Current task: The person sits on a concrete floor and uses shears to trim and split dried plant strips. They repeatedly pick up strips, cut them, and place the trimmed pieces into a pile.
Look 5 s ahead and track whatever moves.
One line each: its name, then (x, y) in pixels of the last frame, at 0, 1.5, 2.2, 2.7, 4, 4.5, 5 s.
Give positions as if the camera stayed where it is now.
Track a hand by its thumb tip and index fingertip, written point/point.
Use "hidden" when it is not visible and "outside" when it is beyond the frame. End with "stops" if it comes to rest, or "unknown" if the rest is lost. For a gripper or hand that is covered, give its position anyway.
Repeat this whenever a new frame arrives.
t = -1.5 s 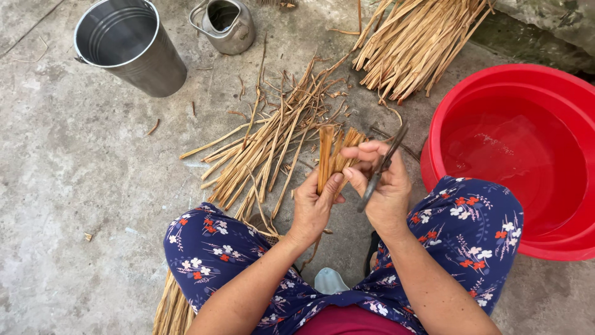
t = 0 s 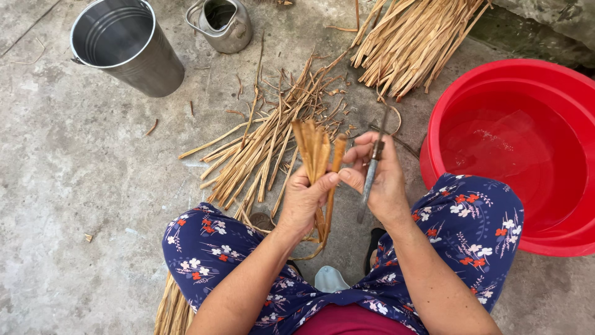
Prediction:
large metal shears: (377, 154) (384, 160) (393, 153) (372, 171) (364, 158) (348, 171) (367, 159)
bunch of dried plant strips: (320, 175) (322, 174) (337, 178) (332, 180) (236, 139) (235, 134) (258, 152)
left hand: (335, 176)/(333, 169) (339, 177)/(338, 165) (349, 191)/(336, 181) (346, 191)/(334, 175) (196, 108)/(205, 97) (213, 93)/(229, 85) (272, 154)/(285, 148)
right hand: (339, 173)/(357, 143) (350, 166)/(367, 152) (376, 168)/(382, 132) (366, 189)/(366, 157) (342, 174)/(349, 165) (336, 184)/(343, 169) (349, 185)/(359, 147)

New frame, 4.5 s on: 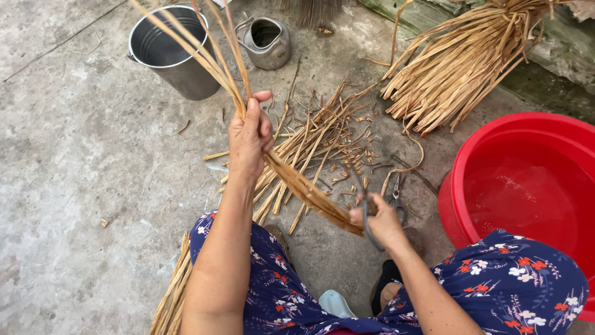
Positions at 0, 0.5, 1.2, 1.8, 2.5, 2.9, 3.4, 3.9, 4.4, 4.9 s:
large metal shears: (365, 200) (391, 190) (404, 191) (385, 194) (436, 184) (390, 185) (403, 162) (422, 168) (366, 192) (375, 177)
bunch of dried plant strips: (260, 144) (283, 165) (295, 180) (295, 188) (289, 214) (285, 231) (269, 244) (256, 229) (256, 169) (360, 173)
left hand: (250, 100)/(266, 96) (298, 169)/(310, 165) (308, 192)/(319, 191) (306, 197)/(307, 196) (294, 224)/(304, 221) (287, 242)/(294, 243) (269, 265)/(287, 260) (261, 244)/(261, 247) (270, 166)/(282, 174) (346, 179)/(331, 150)
right hand: (352, 211)/(360, 198) (369, 214)/(384, 177) (381, 207)/(390, 186) (365, 219)/(373, 198) (414, 192)/(415, 179) (376, 191)/(372, 184) (389, 177)/(380, 153) (403, 184)/(404, 167) (342, 201)/(349, 176) (350, 189)/(356, 172)

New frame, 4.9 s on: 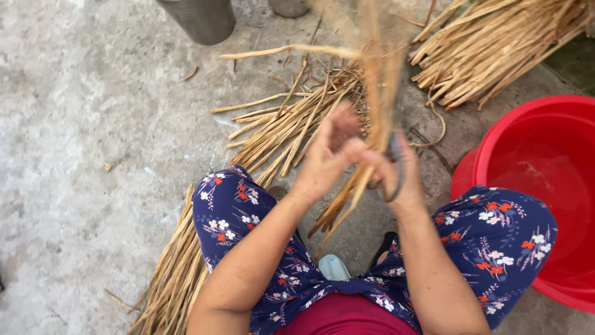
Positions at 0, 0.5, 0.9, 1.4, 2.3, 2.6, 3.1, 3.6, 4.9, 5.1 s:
large metal shears: (392, 144) (470, 96) (452, 104) (454, 116) (434, 136) (430, 137) (424, 134) (438, 132) (452, 147) (397, 160)
bunch of dried plant strips: (377, 140) (303, 123) (83, 282) (188, 249) hidden hidden hidden hidden hidden hidden
bunch of dried plant strips: hidden hidden hidden hidden hidden hidden (285, 130) (266, 106) (339, 127) (349, 134)
left hand: (363, 144)/(349, 111) (307, 143)/(315, 141) (73, 278)/(85, 258) (183, 223)/(206, 222) (276, 132)/(267, 110) (279, 148)/(271, 138) (272, 145)/(273, 130) (267, 120)/(265, 105) (339, 120)/(354, 124) (340, 120)/(359, 127)
right hand: (364, 155)/(371, 138) (457, 106)/(449, 102) (440, 113)/(439, 108) (437, 126)/(437, 123) (414, 149)/(417, 140) (409, 150)/(412, 141) (404, 148)/(408, 135) (416, 145)/(418, 130) (408, 157)/(434, 129) (371, 178)/(401, 133)

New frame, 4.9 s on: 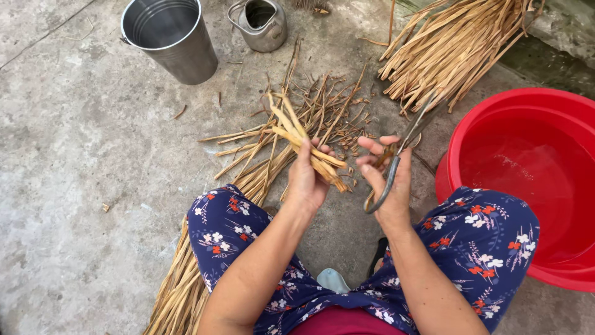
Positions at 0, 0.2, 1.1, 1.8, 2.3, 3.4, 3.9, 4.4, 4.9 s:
large metal shears: (397, 154) (353, 171) (440, 143) (445, 145) (428, 153) (364, 164) (393, 167) (412, 153) (404, 157)
bunch of dried plant strips: (305, 147) (311, 152) (366, 174) (353, 179) (349, 180) (329, 173) (347, 177) (343, 182) (345, 184)
left hand: (303, 141)/(318, 143) (304, 141)/(322, 145) (375, 192)/(380, 183) (360, 178)/(369, 175) (363, 188)/(367, 180) (342, 170)/(344, 164) (364, 181)/(365, 160) (347, 176)/(356, 176) (357, 188)/(362, 185)
right hand: (362, 167)/(380, 140) (335, 189)/(352, 146) (391, 168)/(409, 141) (393, 169)/(420, 139) (383, 173)/(405, 145) (343, 183)/(360, 163) (359, 178)/(379, 156) (372, 172)/(389, 149) (370, 173)/(391, 144)

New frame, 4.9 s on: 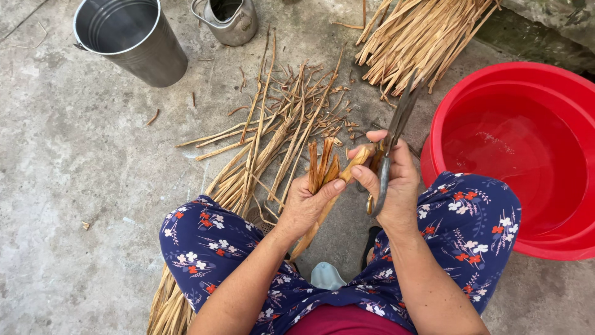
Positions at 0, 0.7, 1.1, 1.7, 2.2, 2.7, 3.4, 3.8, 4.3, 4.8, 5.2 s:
large metal shears: (386, 149) (394, 144) (387, 149) (377, 154) (331, 169) (331, 171) (333, 168) (353, 159) (351, 156) (367, 160) (374, 150)
bunch of dried plant strips: (327, 181) (323, 183) (321, 184) (321, 183) (298, 172) (301, 172) (301, 173) (303, 173) (311, 176) (321, 179) (334, 180)
left hand: (340, 184)/(345, 179) (338, 184)/(339, 174) (333, 179)/(337, 173) (338, 184)/(340, 175) (310, 161)/(309, 158) (315, 166)/(312, 160) (318, 170)/(314, 166) (321, 171)/(320, 167) (319, 167)/(330, 157) (335, 176)/(338, 163) (345, 185)/(333, 149)
right hand: (352, 168)/(372, 136) (355, 166)/(374, 139) (350, 170)/(365, 142) (344, 171)/(360, 143) (310, 199)/(331, 154) (310, 194)/(325, 160) (311, 197)/(329, 162) (326, 179)/(336, 160) (325, 174)/(333, 155) (338, 172)/(352, 151) (343, 164)/(360, 143)

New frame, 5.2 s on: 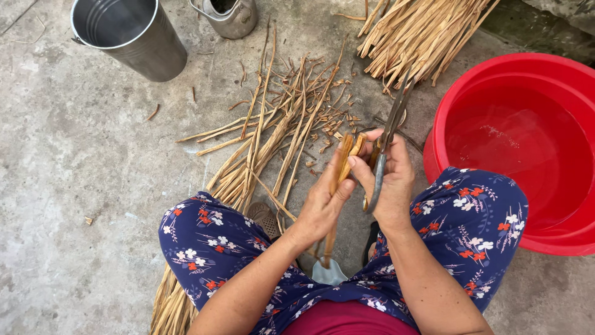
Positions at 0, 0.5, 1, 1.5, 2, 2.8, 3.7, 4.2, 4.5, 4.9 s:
large metal shears: (382, 144) (367, 150) (338, 164) (365, 149) (369, 171) (372, 152) (480, 151) (327, 176) (323, 196) (355, 150)
bunch of dried plant strips: (340, 175) (316, 176) (309, 174) (312, 172) (318, 168) (324, 170) (360, 147) (234, 117) (230, 111) (251, 112)
left hand: (352, 180)/(339, 144) (328, 168)/(329, 161) (320, 163)/(320, 156) (324, 165)/(325, 158) (336, 175)/(321, 161) (333, 175)/(324, 162) (341, 180)/(370, 168) (210, 83)/(219, 75) (204, 71)/(217, 65) (257, 124)/(274, 108)
right hand: (350, 159)/(368, 137) (338, 171)/(352, 141) (317, 186)/(332, 156) (336, 167)/(346, 147) (363, 200)/(369, 159) (340, 184)/(353, 146) (415, 149)/(452, 135) (322, 196)/(319, 177) (323, 207)/(319, 190) (342, 175)/(345, 150)

